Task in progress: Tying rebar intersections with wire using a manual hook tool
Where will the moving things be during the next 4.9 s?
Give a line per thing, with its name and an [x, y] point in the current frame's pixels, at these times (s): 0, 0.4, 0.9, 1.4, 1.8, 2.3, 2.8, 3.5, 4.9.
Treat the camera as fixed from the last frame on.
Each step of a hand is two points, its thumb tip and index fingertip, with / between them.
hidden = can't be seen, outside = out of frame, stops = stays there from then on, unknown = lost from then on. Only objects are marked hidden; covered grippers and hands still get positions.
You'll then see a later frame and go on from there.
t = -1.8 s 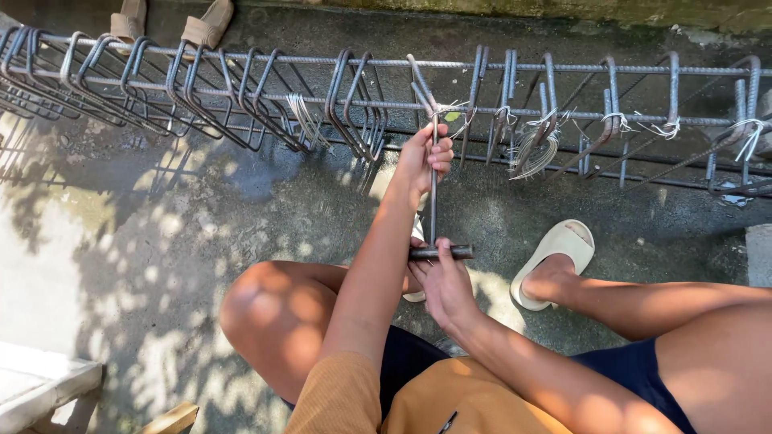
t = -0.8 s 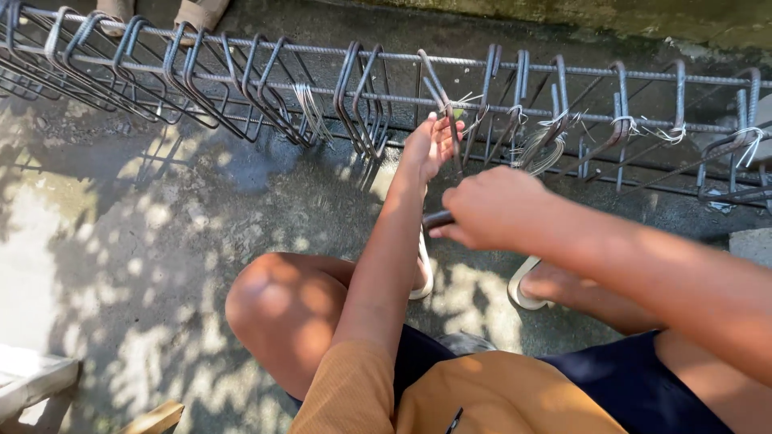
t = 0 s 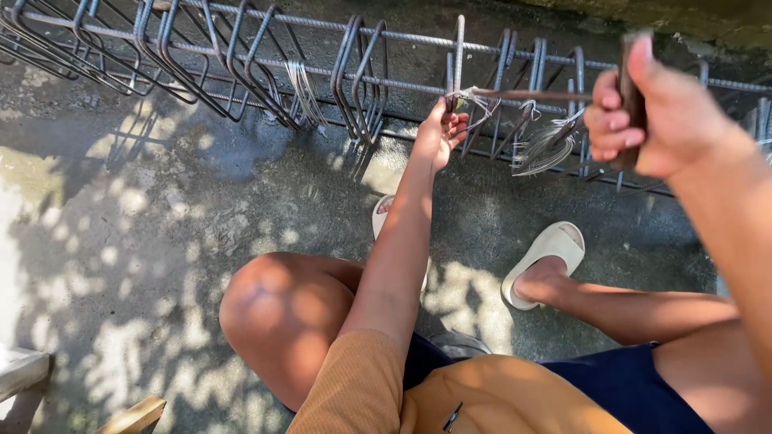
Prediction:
T-handled metal hook tool: [567, 96] [524, 169] [505, 179] [518, 179] [494, 190] [551, 207] [595, 201] [571, 228] [570, 191]
pale rebar stirrup: [456, 78] [456, 82] [461, 83] [463, 87] [462, 86] [469, 87] [475, 77] [540, 33] [540, 33]
twisted tie wire: [466, 96] [462, 101] [460, 104] [465, 104] [470, 102] [457, 104] [450, 107] [449, 111] [454, 106]
left hand: [440, 100]/[452, 117] [437, 101]/[449, 118] [442, 104]/[455, 118] [441, 108]/[447, 124] [438, 105]/[444, 125] [444, 138]/[440, 108] [455, 120]/[453, 113] [438, 133]/[424, 117] [478, 132]/[472, 134]
right hand: [647, 34]/[623, 103] [618, 189]/[571, 214] [562, 207]/[534, 208] [573, 213]/[553, 209] [530, 221]/[520, 229] [560, 219]/[553, 222] [608, 224]/[599, 220] [598, 266]/[591, 268] [600, 228]/[599, 227]

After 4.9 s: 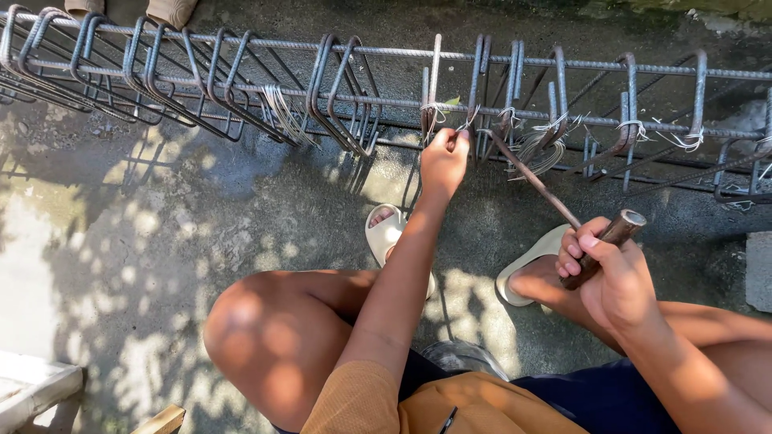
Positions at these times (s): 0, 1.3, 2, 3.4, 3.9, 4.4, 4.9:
T-handled metal hook tool: [555, 201] [561, 203] [557, 123] [446, 82] [411, 97] [397, 57] [368, 116]
twisted tie wire: [468, 121] [476, 107] [465, 95] [467, 107] [458, 99] hidden hidden
left hand: [463, 136]/[459, 137] [462, 105]/[459, 94] [456, 104]/[458, 95] [457, 109]/[455, 107] [454, 102]/[467, 96] [458, 95]/[467, 84] [457, 95]/[462, 81]
right hand: [588, 241]/[587, 240] [581, 254]/[584, 255] [619, 188]/[592, 147] [415, 103]/[433, 62] [401, 156]/[402, 153] [395, 123]/[392, 114] [415, 82]/[400, 81]

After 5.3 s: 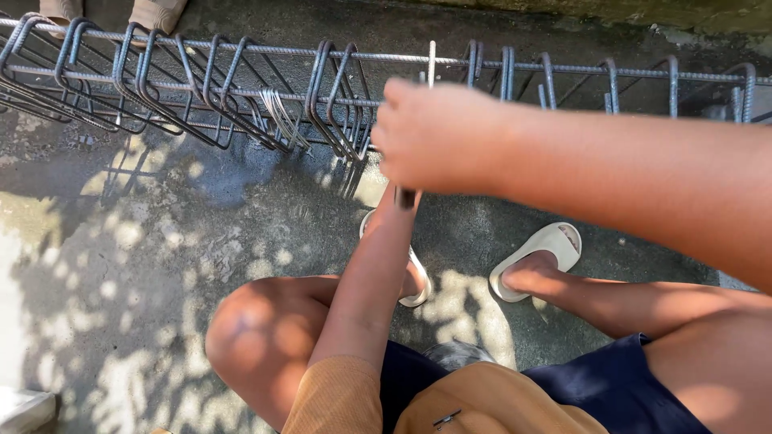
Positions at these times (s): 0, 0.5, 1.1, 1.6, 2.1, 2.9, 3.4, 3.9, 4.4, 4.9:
T-handled metal hook tool: [405, 197] [394, 197] [372, 166] [471, 125] [486, 216] [494, 160] [470, 209] [489, 212] [497, 206] [508, 202]
dark rebar stirrup: [473, 66] [473, 66] [473, 66] [473, 66] [479, 104] [471, 95] [471, 95] [471, 95] [466, 97] [462, 100]
twisted tie wire: hidden hidden hidden hidden [487, 127] [493, 124] [473, 121] [468, 125] [464, 124] [461, 127]
left hand: [458, 107]/[458, 96] [409, 115]/[423, 140] [433, 58]/[442, 98] [467, 118]/[466, 108] [467, 122]/[468, 117] [463, 125]/[462, 130] [458, 126]/[464, 133] [449, 130]/[459, 136] [439, 130]/[448, 128] [430, 130]/[454, 129]
right hand: [424, 153]/[415, 147] [391, 189]/[429, 145] [383, 188]/[421, 139] [453, 147]/[507, 125] [464, 279]/[477, 259] [496, 180]/[517, 156] [465, 289]/[464, 275] [459, 260]/[455, 251] [463, 262]/[459, 252] [465, 260]/[462, 247]

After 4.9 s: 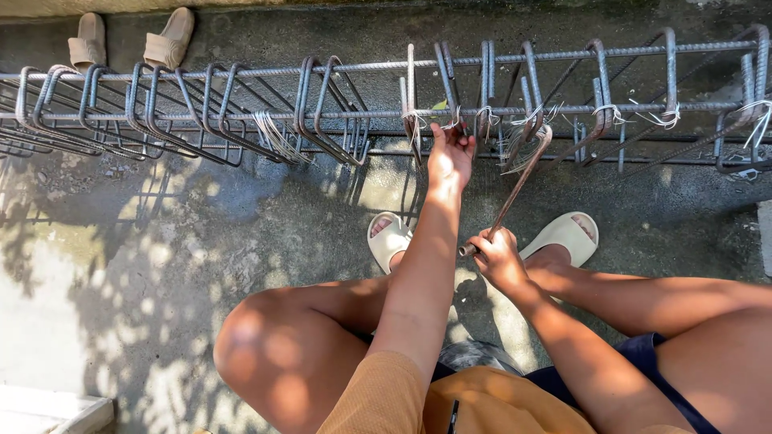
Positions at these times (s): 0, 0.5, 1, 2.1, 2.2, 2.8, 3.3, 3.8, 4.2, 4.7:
T-handled metal hook tool: [514, 193] [518, 193] [492, 189] [486, 181] [489, 180] [498, 178] [498, 174] [471, 135] [481, 131] [482, 134]
pale rebar stirrup: [410, 102] [410, 102] [410, 102] [410, 102] [410, 102] [410, 102] [427, 115] [413, 102] [415, 106] [415, 109]
dark rebar stirrup: [451, 94] [443, 95] [443, 96] [435, 96] [435, 96] [451, 107] [465, 93] stops
left hand: [428, 125]/[452, 123] [439, 128]/[453, 123] [456, 120]/[457, 130] [420, 129]/[444, 134] [430, 141]/[431, 149] [453, 90]/[436, 89] [432, 53]/[414, 74] [425, 140]/[406, 155] [429, 141]/[414, 154] [427, 149]/[410, 156]
right hand: [474, 254]/[468, 242] [472, 251]/[465, 243] [474, 257]/[469, 246] [470, 251]/[466, 247] [468, 248]/[466, 247] [469, 241]/[469, 242] [471, 245]/[471, 241] [437, 204]/[435, 210] [442, 197]/[439, 203] [440, 197]/[440, 205]

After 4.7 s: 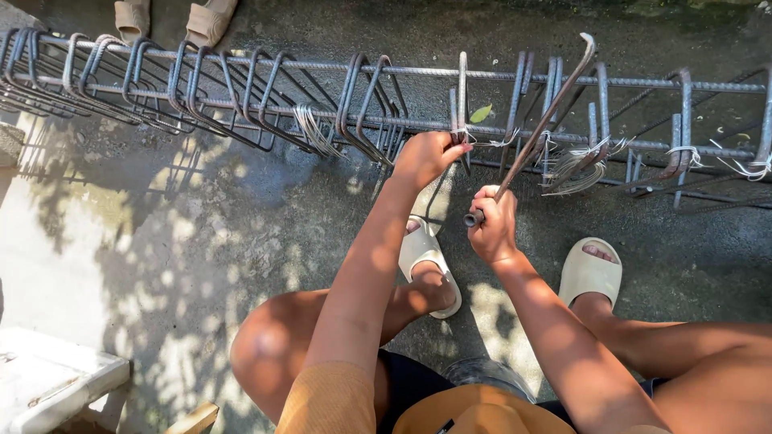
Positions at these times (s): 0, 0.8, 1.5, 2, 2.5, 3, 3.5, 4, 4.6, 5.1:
T-handled metal hook tool: [531, 142] [530, 141] [504, 153] [507, 158] [504, 161] [486, 175] [480, 188] stops
gray rebar stirrup: [372, 111] [372, 111] [379, 100] [397, 112] [417, 114] [415, 96] [419, 78] [420, 76] [422, 93] [403, 102]
left hand: [467, 152]/[448, 156] [617, 394]/[576, 307] [374, 135]/[370, 124] [392, 133]/[396, 128] [419, 107]/[399, 85] [409, 90]/[400, 84] [463, 85]/[447, 92] [470, 80]/[455, 90] [454, 72]/[438, 71] [285, 114]/[285, 120]
right hand: [474, 204]/[473, 214] [471, 212]/[471, 210] [462, 217]/[457, 223] [460, 220]/[457, 224] [461, 229]/[458, 226] [456, 232]/[458, 234] [459, 243]/[459, 243] [457, 244]/[458, 245] [460, 251]/[458, 247] [459, 253]/[452, 246]

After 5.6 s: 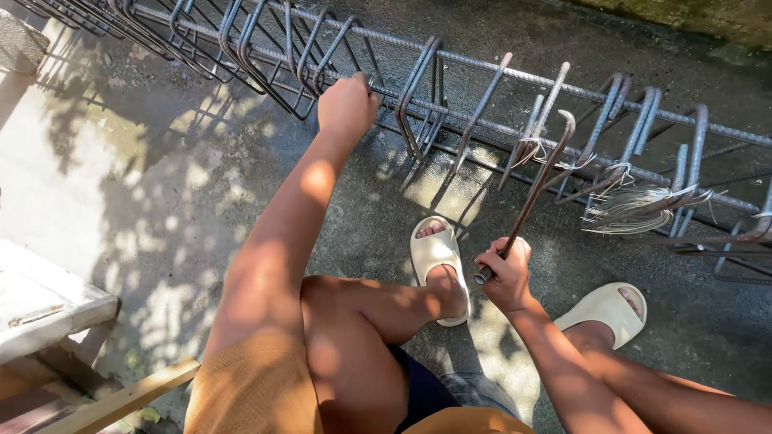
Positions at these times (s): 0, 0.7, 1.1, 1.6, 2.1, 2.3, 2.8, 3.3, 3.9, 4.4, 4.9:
T-handled metal hook tool: [532, 197] [536, 196] [539, 192] [536, 192] [537, 192] [542, 193] [536, 191] [536, 194] [615, 138] [580, 93] [603, 98]
thin strand of tie wire: hidden [367, 97] [352, 82] [355, 52] [473, 73] [481, 70] [450, 127] [452, 128] [464, 116] [485, 190] [516, 181]
left hand: [369, 97]/[358, 94] [363, 96]/[357, 96] [358, 76]/[354, 74] [343, 35]/[346, 37] [469, 70]/[469, 76] [467, 66]/[474, 70] [455, 126]/[450, 132] [444, 131]/[438, 135] [454, 81]/[472, 111] [524, 130]/[527, 146] [538, 155]/[532, 187]
right hand: [481, 266]/[479, 262] [480, 256]/[480, 264] [486, 262]/[483, 256] [486, 261]/[482, 253] [486, 263]/[482, 254] [489, 259]/[486, 254] [485, 255]/[480, 256] [482, 257]/[479, 258] [519, 206]/[522, 191] [528, 148]/[526, 148] [556, 163]/[559, 161]

